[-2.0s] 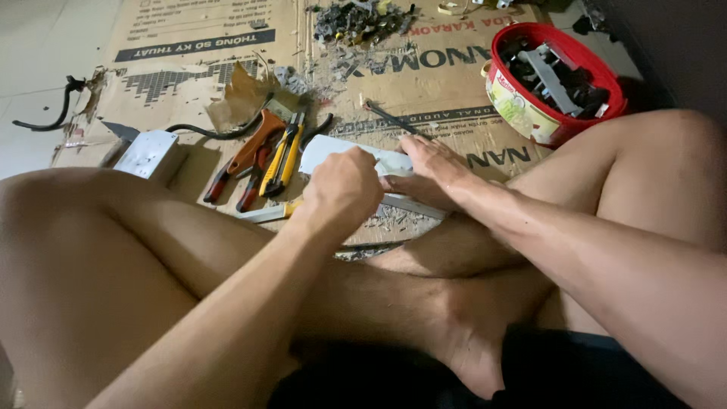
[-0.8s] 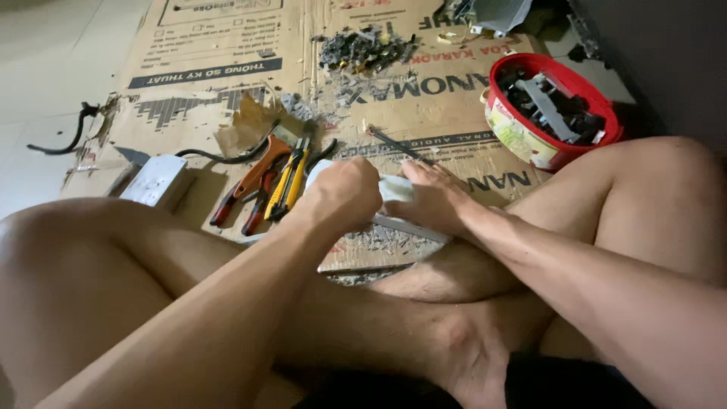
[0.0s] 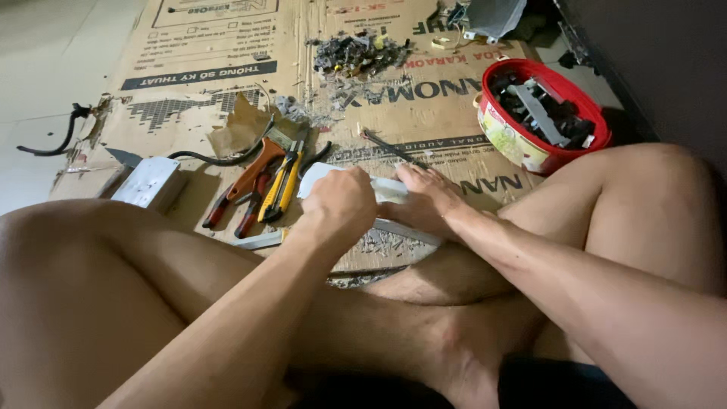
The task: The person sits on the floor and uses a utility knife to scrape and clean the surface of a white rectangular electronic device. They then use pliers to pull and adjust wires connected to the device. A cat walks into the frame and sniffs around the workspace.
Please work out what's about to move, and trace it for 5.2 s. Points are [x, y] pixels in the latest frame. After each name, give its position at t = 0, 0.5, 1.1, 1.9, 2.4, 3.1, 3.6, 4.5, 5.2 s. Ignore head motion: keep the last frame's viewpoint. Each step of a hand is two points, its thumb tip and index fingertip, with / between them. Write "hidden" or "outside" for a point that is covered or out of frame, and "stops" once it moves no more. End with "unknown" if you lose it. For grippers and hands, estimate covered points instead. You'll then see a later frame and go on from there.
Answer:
thin metal screwdriver: hidden [358, 186] [359, 192] [359, 193] [363, 191] [387, 207] [383, 196] [377, 178] [381, 209]
left hand: [357, 191]/[360, 202] [360, 181]/[365, 181] [366, 195]/[363, 197] [366, 195]/[364, 198] [369, 201]/[364, 197] [373, 221]/[385, 213] [390, 205]/[391, 217] [374, 189]/[378, 189] [372, 229]/[381, 210]
right hand: [372, 211]/[395, 189] [385, 181]/[377, 185] [371, 168]/[379, 170] [372, 177]/[379, 180] [392, 203]/[400, 188] [398, 190]/[409, 193] [421, 184]/[410, 182] [411, 179]/[411, 188] [400, 194]/[402, 190]

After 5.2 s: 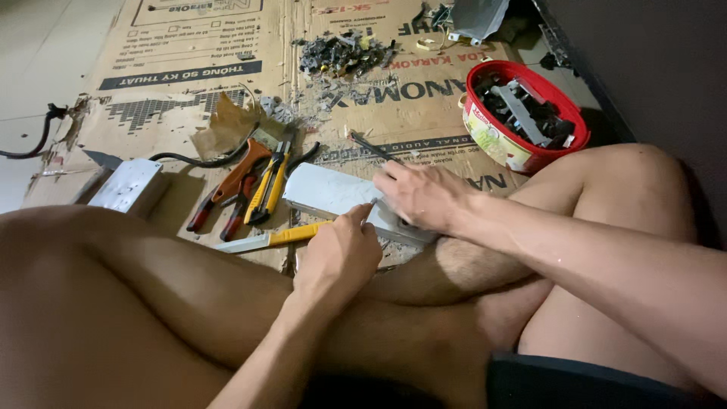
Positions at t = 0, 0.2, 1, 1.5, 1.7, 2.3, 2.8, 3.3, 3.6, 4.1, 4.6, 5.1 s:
white rectangular power supply with black cables: [361, 202] [363, 201] [366, 201] [366, 198] [366, 197] [367, 196] [336, 197] [365, 199] stops
thin metal screwdriver: [368, 211] [371, 211] [376, 210] hidden hidden hidden hidden [348, 181] [362, 190] [364, 198] [365, 203] [377, 207]
left hand: [359, 231]/[368, 212] [364, 243]/[372, 229] [369, 220]/[379, 221] [366, 212]/[364, 223] [369, 216]/[367, 222] [370, 208]/[370, 220] [373, 197]/[367, 196] [355, 183]/[352, 180] [367, 196]/[358, 185] [369, 204]/[360, 192] [371, 205]/[364, 191] [375, 227]/[381, 226]
right hand: [387, 196]/[389, 192] [386, 199]/[381, 190] [401, 213]/[410, 201] [409, 184]/[408, 193] [409, 184]/[401, 190] [411, 190]/[414, 188] [386, 244]/[380, 195] [378, 196]/[385, 190] [375, 189]/[376, 182] [401, 166]/[399, 179] [384, 195]/[398, 190] [384, 200]/[392, 184]

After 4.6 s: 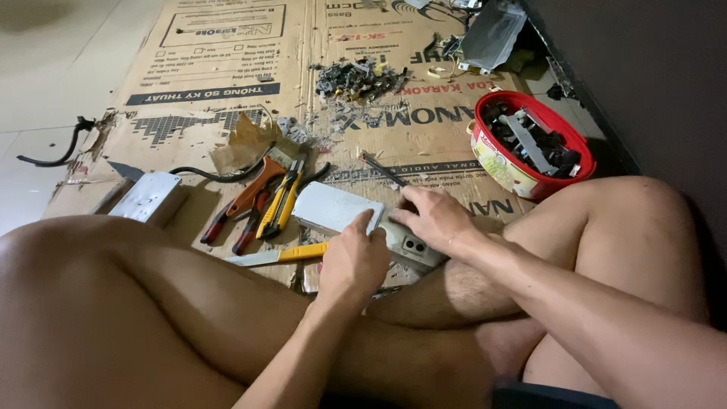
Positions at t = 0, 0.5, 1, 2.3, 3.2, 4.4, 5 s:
thin metal screwdriver: [371, 225] [383, 231] hidden [386, 230] hidden hidden hidden
left hand: [377, 228]/[370, 214] [380, 249]/[386, 248] [386, 229]/[379, 239] [373, 250]/[383, 250] [392, 236]/[386, 244] [397, 227]/[395, 243] [377, 254]/[379, 250]
right hand: [390, 218]/[404, 214] [390, 222]/[398, 207] [395, 233]/[401, 218] [393, 216]/[403, 224] [425, 206]/[415, 207] [403, 253]/[409, 217] [414, 222]/[407, 208]

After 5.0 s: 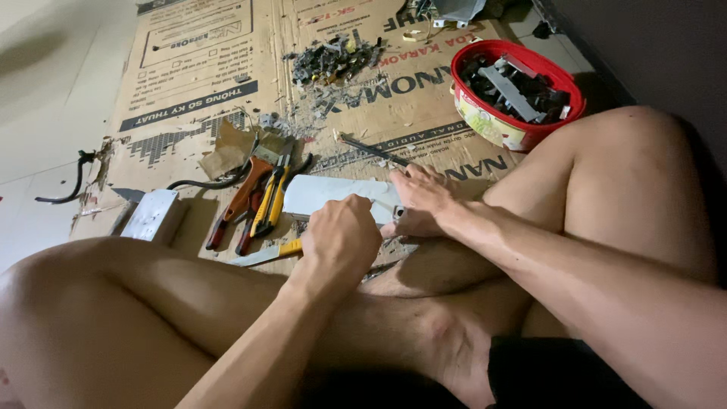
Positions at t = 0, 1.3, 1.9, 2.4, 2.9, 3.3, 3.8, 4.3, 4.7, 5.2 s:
white rectangular power supply with black cables: [359, 201] [359, 199] [357, 199] [362, 200] [363, 200] [363, 200] [361, 198] [362, 191] [380, 182] [382, 191]
thin metal screwdriver: hidden [358, 208] [351, 203] [350, 202] [358, 211] [363, 198] [355, 197] [348, 195] [317, 205] [323, 198]
left hand: [361, 233]/[365, 229] [347, 229]/[354, 230] [345, 218]/[354, 207] [345, 220]/[353, 211] [347, 230]/[361, 227] [353, 218]/[367, 215] [359, 204]/[367, 208] [356, 203]/[357, 205] [316, 212]/[322, 211] [322, 207]/[327, 211]
right hand: [406, 195]/[398, 182] [380, 231]/[395, 189] [374, 204]/[390, 188] [389, 246]/[406, 241] [384, 219]/[396, 193] [385, 228]/[396, 197] [380, 187]/[385, 200] [402, 215]/[395, 190] [409, 182]/[412, 172] [371, 218]/[367, 187]

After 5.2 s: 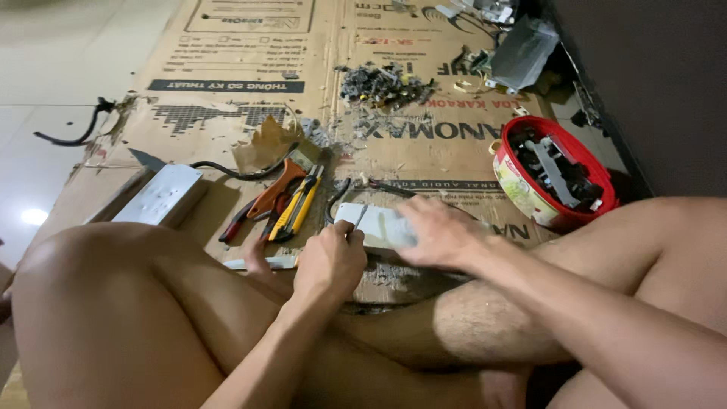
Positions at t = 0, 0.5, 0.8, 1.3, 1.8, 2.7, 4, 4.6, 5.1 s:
white rectangular power supply with black cables: [409, 229] [409, 197] [406, 145] [358, 201] [352, 188] [389, 251] [418, 278] [423, 291] [426, 293]
thin metal screwdriver: [356, 224] [350, 222] [338, 194] hidden hidden [365, 278] [378, 297] [395, 213] hidden
left hand: [356, 235]/[353, 236] [359, 230]/[354, 237] [349, 210]/[347, 218] [385, 216]/[355, 215] [374, 214]/[362, 205] [402, 283]/[364, 298] [363, 320]/[363, 331] [384, 229]/[393, 231] [382, 194]/[378, 213]
right hand: [394, 254]/[394, 221] [383, 183]/[413, 187] [401, 77]/[409, 105] [365, 151]/[375, 183] [314, 146]/[371, 126] [375, 231]/[397, 220] [398, 261]/[414, 245] [389, 272]/[412, 252] [400, 284]/[416, 252]

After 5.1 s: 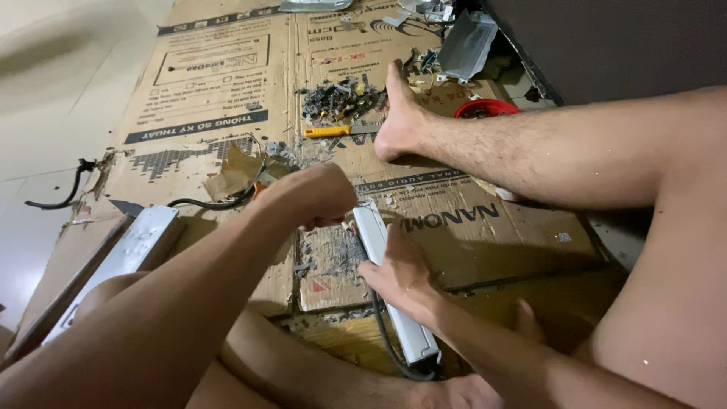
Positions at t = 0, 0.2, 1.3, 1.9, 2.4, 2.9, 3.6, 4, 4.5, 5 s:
left hand: [341, 197]/[340, 215] [348, 205]/[350, 213] [345, 203]/[350, 219] [344, 212]/[340, 227] [343, 220]/[342, 229] [358, 205]/[352, 218] [387, 216]/[362, 215] [357, 225]/[361, 231] [370, 201]/[367, 210] [352, 215]/[349, 231]
right hand: [365, 277]/[380, 245] [370, 274]/[383, 244] [372, 260]/[384, 244] [368, 268]/[384, 236] [364, 270]/[381, 245] [383, 265]/[396, 232] [383, 281]/[377, 262] [357, 264]/[380, 242] [365, 263]/[392, 225] [357, 265]/[377, 248]

